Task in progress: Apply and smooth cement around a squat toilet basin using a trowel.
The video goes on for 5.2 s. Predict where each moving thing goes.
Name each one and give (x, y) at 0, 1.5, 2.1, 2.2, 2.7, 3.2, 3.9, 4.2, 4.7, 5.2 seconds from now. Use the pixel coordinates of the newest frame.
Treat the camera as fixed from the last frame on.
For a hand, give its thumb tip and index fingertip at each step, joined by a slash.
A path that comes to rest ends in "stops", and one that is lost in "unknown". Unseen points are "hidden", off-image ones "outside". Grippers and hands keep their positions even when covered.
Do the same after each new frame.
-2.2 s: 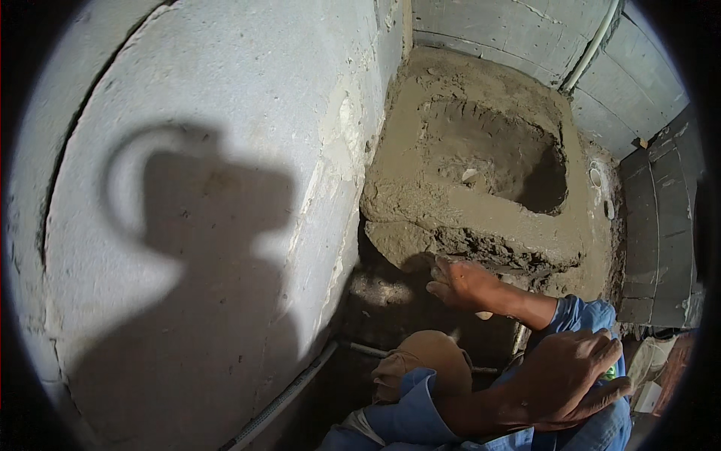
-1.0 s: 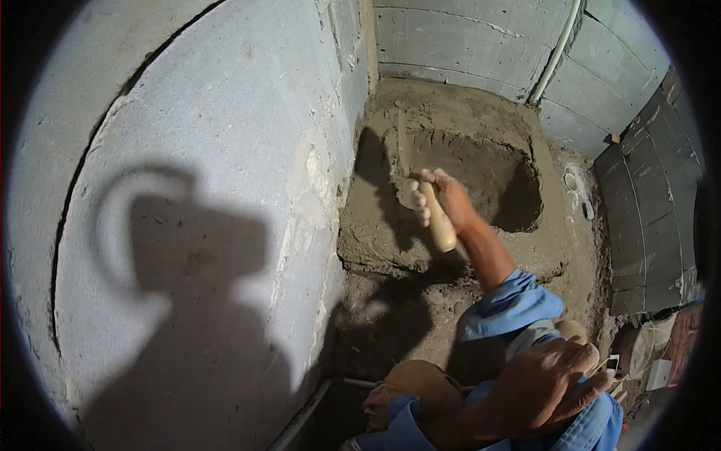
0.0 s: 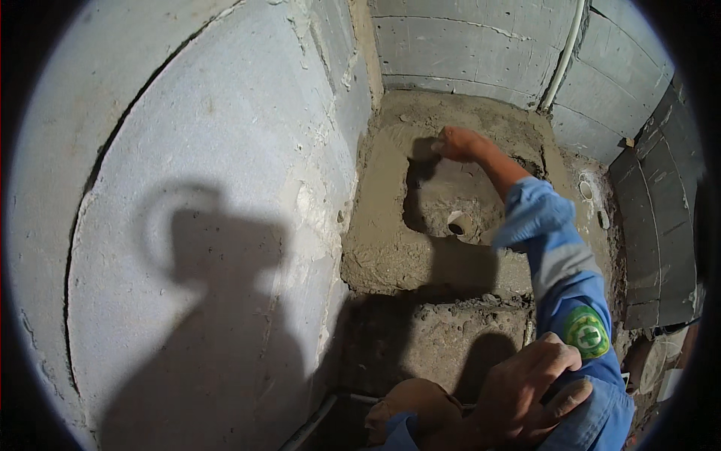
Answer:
trowel with wooden handle: (421, 144) (566, 181) (610, 433) (600, 442) (575, 434) (630, 325) (567, 166) (539, 158) (558, 174) (487, 149)
left hand: (585, 389)/(575, 365) (605, 425)/(598, 401) (594, 403)/(607, 383) (600, 403)/(610, 380) (594, 376)/(603, 359) (597, 393)/(604, 370) (630, 353)/(629, 329) (643, 293)/(631, 284) (634, 282)/(628, 285) (640, 280)/(630, 283)
right hand: (435, 149)/(447, 152) (565, 193)/(572, 200) (599, 450)/(602, 449) outside (564, 447)/(562, 450) (630, 358)/(634, 344) (567, 178)/(565, 182) (536, 160)/(533, 172) (551, 177)/(550, 185) (488, 155)/(488, 165)

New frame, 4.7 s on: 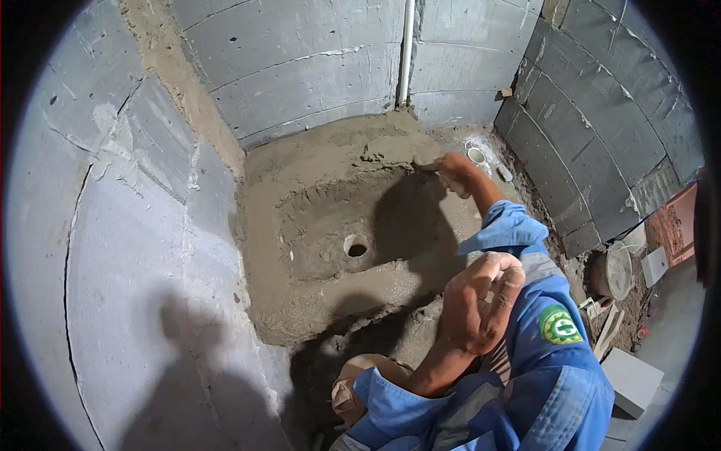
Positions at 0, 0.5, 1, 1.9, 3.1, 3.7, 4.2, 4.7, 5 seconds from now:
trowel with wooden handle: (435, 162) (357, 172) (410, 159) (402, 167) (430, 167) (282, 198) (382, 161) (296, 187) (373, 158)
left hand: (513, 268)/(515, 265) (511, 273)/(508, 270) (508, 275)/(509, 273) (506, 284)/(505, 283) (513, 298)/(505, 297) (461, 300)/(464, 290) (483, 312)/(487, 306) (424, 306)/(450, 297) (449, 297)/(477, 291)
right hand: (428, 168)/(431, 176) (359, 176)/(362, 186) (405, 161)/(404, 171) (405, 173)/(395, 174) (427, 172)/(427, 179) (285, 210)/(295, 213) (368, 169)/(371, 177) (300, 201)/(306, 204) (375, 170)/(381, 172)

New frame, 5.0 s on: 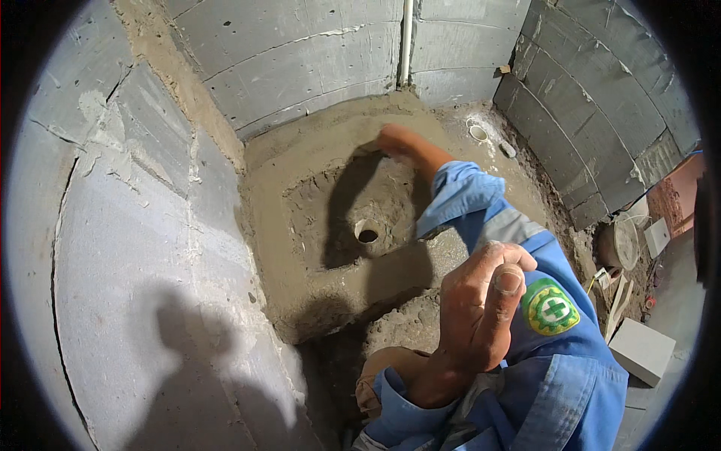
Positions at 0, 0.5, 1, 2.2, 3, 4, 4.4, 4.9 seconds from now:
trowel with wooden handle: (377, 139) (452, 145) (385, 155) (429, 140) (458, 144) (449, 149) (430, 124) (475, 150)
left hand: (512, 270)/(524, 263) (530, 258)/(540, 260) (529, 266)/(538, 262) (574, 247)/(556, 253) (573, 255)/(551, 271) (580, 265)/(555, 277) stops
right hand: (380, 151)/(386, 153) (449, 143)/(452, 155) (392, 164)/(385, 158) (438, 132)/(437, 123) (467, 132)/(470, 128) (467, 144)/(467, 140) (453, 123)/(453, 120) (495, 144)/(506, 139)

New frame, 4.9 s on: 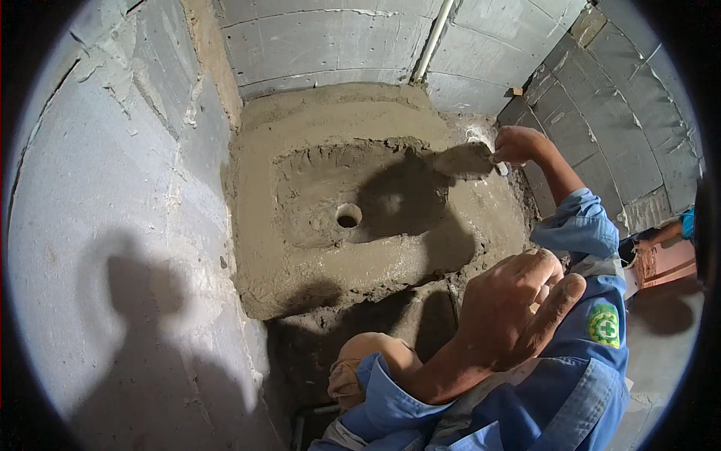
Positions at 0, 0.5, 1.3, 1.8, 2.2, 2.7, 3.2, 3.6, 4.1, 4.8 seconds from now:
trowel with wooden handle: (475, 159) (454, 160) (456, 155) (395, 142) (461, 145) (396, 134) (400, 129) (350, 127) (391, 129) (383, 127)
left hand: (579, 281)/(552, 286) (576, 282)/(558, 282) (571, 278)/(554, 281) (575, 279)/(556, 282) (577, 287)/(558, 285) (579, 288)/(556, 287) (583, 288)/(552, 294) (578, 294)/(547, 292) (583, 307)/(552, 299) (576, 305)/(545, 297)
right hand: (496, 158)/(507, 155) (474, 169)/(479, 177) (466, 159)/(476, 169) (409, 150)/(415, 156) (462, 154)/(463, 160) (416, 141)/(423, 141) (415, 126)/(417, 125) (354, 128)/(363, 128) (412, 130)/(411, 130) (398, 130)/(396, 125)

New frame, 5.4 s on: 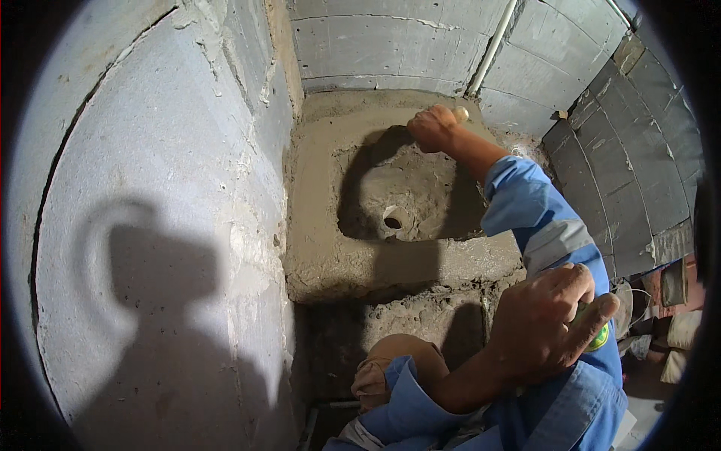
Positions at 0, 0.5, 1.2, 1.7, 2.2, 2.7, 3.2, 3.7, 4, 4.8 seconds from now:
trowel with wooden handle: (411, 135) (421, 137) (402, 158) (449, 151) (387, 152) (394, 148) (416, 147) (375, 152) (399, 147) (424, 170)
left hand: (608, 303)/(580, 303) (610, 313)/(584, 302) (612, 316)/(585, 315) (612, 323)/(586, 316) (606, 323)/(579, 323) (608, 326)/(583, 316) (605, 323)/(581, 321) (604, 313)/(577, 317) (601, 306)/(574, 306) (588, 298)/(567, 298)
right hand: (429, 140)/(429, 138) (442, 136)/(441, 136) (415, 169)/(421, 176) (448, 164)/(449, 168) (386, 157)/(383, 158) (402, 166)/(396, 165) (409, 161)/(411, 161) (383, 166)/(390, 167) (421, 151)/(429, 148) (443, 175)/(446, 173)

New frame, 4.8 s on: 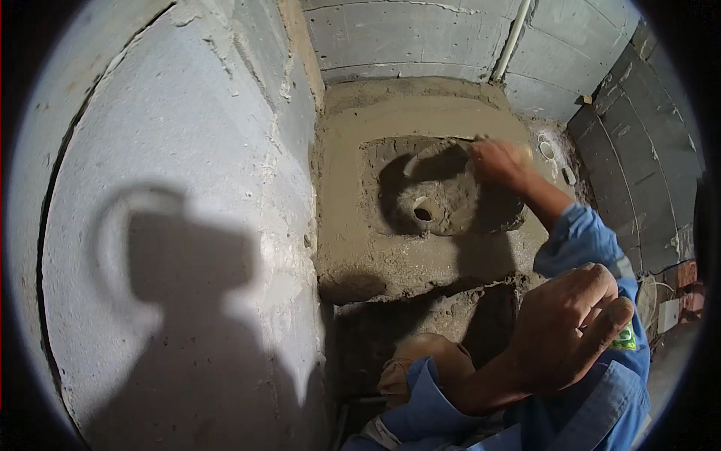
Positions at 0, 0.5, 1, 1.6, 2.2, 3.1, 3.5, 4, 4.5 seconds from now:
trowel with wooden handle: (454, 160) (383, 193) (391, 204) (585, 254) (558, 276) (520, 225) (400, 212) (393, 231) (391, 182)
left hand: (627, 309)/(604, 304) (637, 330)/(614, 320) (639, 325)/(617, 315) (645, 344)/(631, 320) (631, 336)/(623, 321) (644, 356)/(637, 334) (652, 338)/(636, 332) (642, 363)/(621, 350) (643, 368)/(624, 351)
right hand: (474, 166)/(477, 163) (385, 188)/(379, 193) (395, 199)/(389, 209) (583, 287)/(580, 267) (562, 301)/(561, 290) (535, 259)/(526, 235) (418, 234)/(417, 225) (401, 241)/(411, 242) (402, 213)/(405, 200)

